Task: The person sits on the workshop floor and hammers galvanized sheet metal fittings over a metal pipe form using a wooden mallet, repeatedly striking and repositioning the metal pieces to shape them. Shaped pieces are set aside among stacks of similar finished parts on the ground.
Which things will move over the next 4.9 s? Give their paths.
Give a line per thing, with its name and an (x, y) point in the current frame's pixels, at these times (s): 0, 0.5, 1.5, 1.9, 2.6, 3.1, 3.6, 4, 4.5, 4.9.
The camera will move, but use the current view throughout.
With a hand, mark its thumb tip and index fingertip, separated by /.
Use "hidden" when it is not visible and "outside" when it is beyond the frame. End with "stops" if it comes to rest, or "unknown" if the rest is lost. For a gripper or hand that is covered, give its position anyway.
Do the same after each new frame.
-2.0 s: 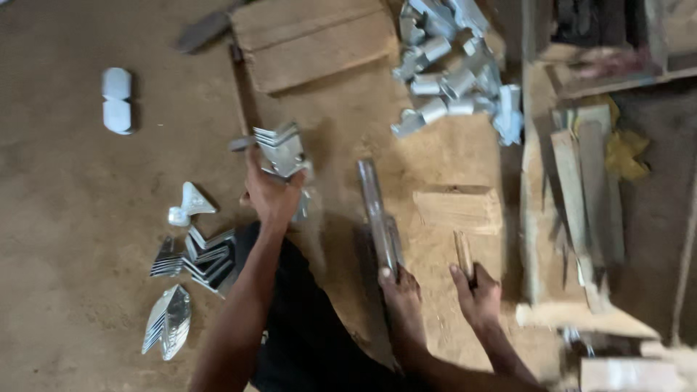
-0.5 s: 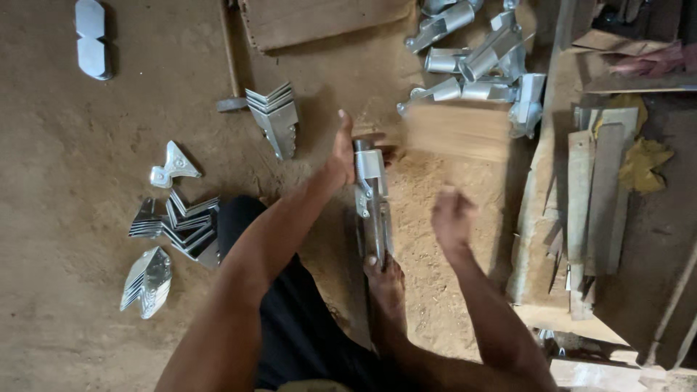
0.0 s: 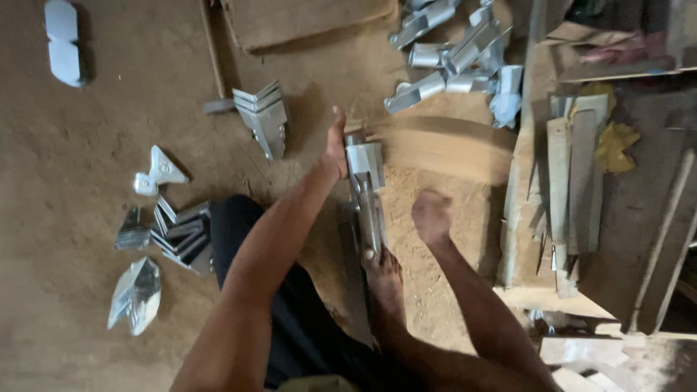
wooden mallet: (446, 157) (453, 205) (416, 198) (481, 177) (453, 179) (536, 252) (398, 199) (450, 184) (413, 163) (409, 163)
galvanized sheet metal fitting: (365, 172) (344, 125) (359, 151) (361, 158) (360, 156) (362, 153) (360, 148) (362, 157) (359, 154) (360, 149)
left hand: (335, 103)/(383, 124) (380, 151)/(369, 122) (325, 132)/(337, 151) (331, 129)/(363, 142) (334, 135)/(370, 143) (335, 130)/(361, 144) (333, 135)/(363, 144) (331, 132)/(375, 143) (342, 130)/(370, 144) (338, 121)/(370, 131)
right hand: (434, 187)/(425, 199) (451, 242)/(446, 261) (443, 246)/(435, 253) (464, 234)/(462, 243) (438, 214)/(434, 232) (430, 243)/(424, 241) (419, 238)/(423, 242) (446, 236)/(441, 249) (431, 214)/(423, 221) (409, 219)/(415, 225)

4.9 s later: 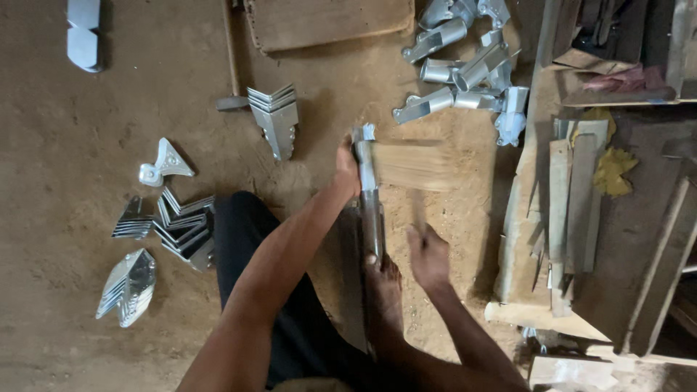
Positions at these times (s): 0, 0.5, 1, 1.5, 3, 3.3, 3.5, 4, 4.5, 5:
wooden mallet: (414, 174) (422, 216) (439, 176) (417, 156) (440, 192) (459, 222) (463, 216) (613, 278) (519, 270) (504, 194)
galvanized sheet metal fitting: (366, 157) (502, 95) stops
galvanized sheet metal fitting: hidden (276, 118) (372, 190) (368, 186) (366, 191) (354, 142) (368, 165) (372, 165) (367, 167) (366, 166)
left hand: (346, 128)/(377, 140) (307, 100)/(231, 71) (377, 175)/(346, 142) (331, 124)/(343, 148) (382, 154)/(364, 149) (372, 182)/(385, 156) (379, 180)/(375, 151) (342, 142)/(352, 154) (335, 140)/(357, 154) (342, 134)/(382, 151)
right hand: (411, 230)/(415, 237) (421, 262)/(425, 278) (445, 228)/(439, 235) (446, 212)/(434, 209) (440, 226)/(434, 245) (454, 254)/(446, 276) (457, 251)/(449, 270) (502, 289)/(490, 305) (458, 263)/(449, 272) (449, 239)/(434, 246)

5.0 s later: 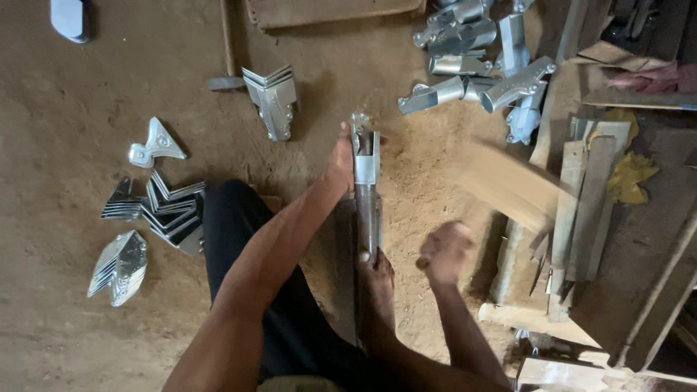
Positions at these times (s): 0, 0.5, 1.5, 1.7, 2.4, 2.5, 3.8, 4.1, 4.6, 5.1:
wooden mallet: (510, 191) (455, 194) (413, 201) (442, 195) (415, 167) (564, 204) (437, 170) (595, 289) (488, 216) (462, 139)
galvanized sheet metal fitting: (366, 152) (365, 154) (366, 150) (368, 147) (367, 151) (368, 152) (432, 84) stops
left hand: (342, 117)/(384, 137) (342, 126)/(376, 142) (345, 128)/(367, 143) (339, 123)/(374, 137) (348, 118)/(377, 142) (348, 117)/(381, 143) (377, 165)/(343, 131) (338, 109)/(356, 126) (332, 101)/(358, 122) (338, 97)/(382, 129)
right hand: (448, 235)/(431, 240) (440, 225)/(432, 243) (411, 239)/(413, 245) (431, 247)/(426, 263) (421, 226)/(417, 233) (467, 235)/(450, 243) (441, 221)/(446, 220) (501, 275)/(489, 250) (471, 209)/(450, 206) (440, 194)/(431, 204)

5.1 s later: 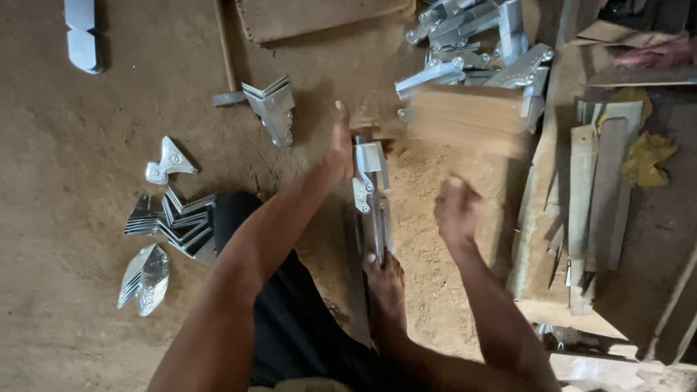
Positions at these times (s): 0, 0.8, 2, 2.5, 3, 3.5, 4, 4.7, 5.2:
wooden mallet: (465, 131) (486, 150) (535, 194) (549, 242) (468, 173) (674, 205) (486, 201) (432, 190) (459, 188)
galvanized sheet metal fitting: (369, 172) (375, 165) (376, 152) (374, 155) (371, 156) stops
left hand: (337, 100)/(384, 128) (339, 101)/(396, 121) (341, 128)/(346, 137) (335, 130)/(353, 149) (345, 123)/(388, 143) (347, 130)/(386, 146) (330, 127)/(371, 141) (351, 130)/(366, 142) (342, 130)/(356, 147)
right hand: (447, 189)/(439, 199) (456, 194)/(435, 202) (510, 257)/(503, 253) (477, 259)/(463, 254) (446, 232)/(441, 229) (505, 224)/(493, 214) (457, 254)/(453, 263) (442, 245)/(433, 253) (434, 242)/(428, 256)

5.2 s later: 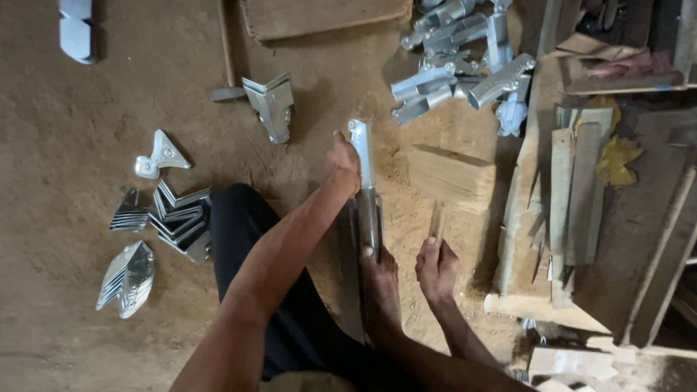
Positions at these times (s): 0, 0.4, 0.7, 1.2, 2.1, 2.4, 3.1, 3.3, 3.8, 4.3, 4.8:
wooden mallet: (450, 185) (442, 194) (446, 188) (447, 192) (643, 309) (455, 178) (450, 220) (457, 216) (596, 259) (540, 248) (442, 137)
galvanized sheet metal fitting: (360, 154) (362, 149) (362, 150) (361, 147) (365, 152) (365, 142) (521, 21) (521, 21) hidden hidden hidden
galvanized sheet metal fitting: hidden hidden hidden hidden hidden hidden (275, 106) (276, 120) (369, 185) (361, 178) (359, 173)
left hand: (336, 129)/(348, 147) (325, 124)/(363, 143) (331, 117)/(360, 140) (337, 124)/(377, 135) (345, 125)/(375, 145) (343, 110)/(372, 125) (287, 107)/(225, 74) (288, 129)/(242, 88) (339, 125)/(350, 140) (323, 109)/(353, 131) (330, 104)/(375, 131)
right hand: (426, 237)/(419, 252) (430, 245)/(421, 262) (433, 242)/(425, 258) (432, 245)/(424, 259) (465, 239)/(451, 236) (447, 238)/(438, 256) (434, 263)/(437, 281) (435, 259)/(441, 270) (496, 264)/(479, 257) (461, 218)/(450, 219) (454, 212)/(451, 207)

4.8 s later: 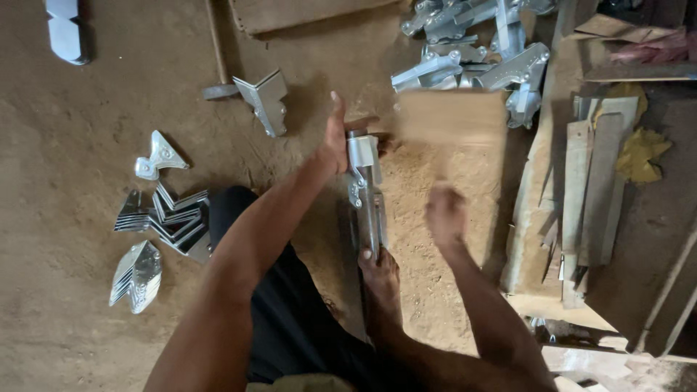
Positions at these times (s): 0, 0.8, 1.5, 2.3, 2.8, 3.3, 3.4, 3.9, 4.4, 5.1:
wooden mallet: (450, 125) (452, 181) (463, 189) (452, 175) (463, 193) (470, 176) (567, 205) (649, 338) (450, 184) (633, 239)
galvanized sheet metal fitting: (363, 164) (362, 157) (373, 146) (367, 148) stops
left hand: (329, 94)/(379, 120) (378, 120)/(353, 107) (342, 125)/(348, 130) (335, 117)/(371, 131) (341, 114)/(389, 133) (331, 127)/(378, 139) (334, 123)/(381, 135) (342, 131)/(358, 141) (338, 122)/(379, 137) (347, 119)/(378, 142)
right hand: (462, 205)/(458, 199) (448, 226)/(440, 248) (457, 243)/(450, 257) (438, 244)/(430, 246) (434, 223)/(424, 236) (461, 239)/(454, 251) (477, 262)/(465, 265) (501, 284)/(477, 280) (441, 241)/(434, 261) (453, 243)/(450, 228)

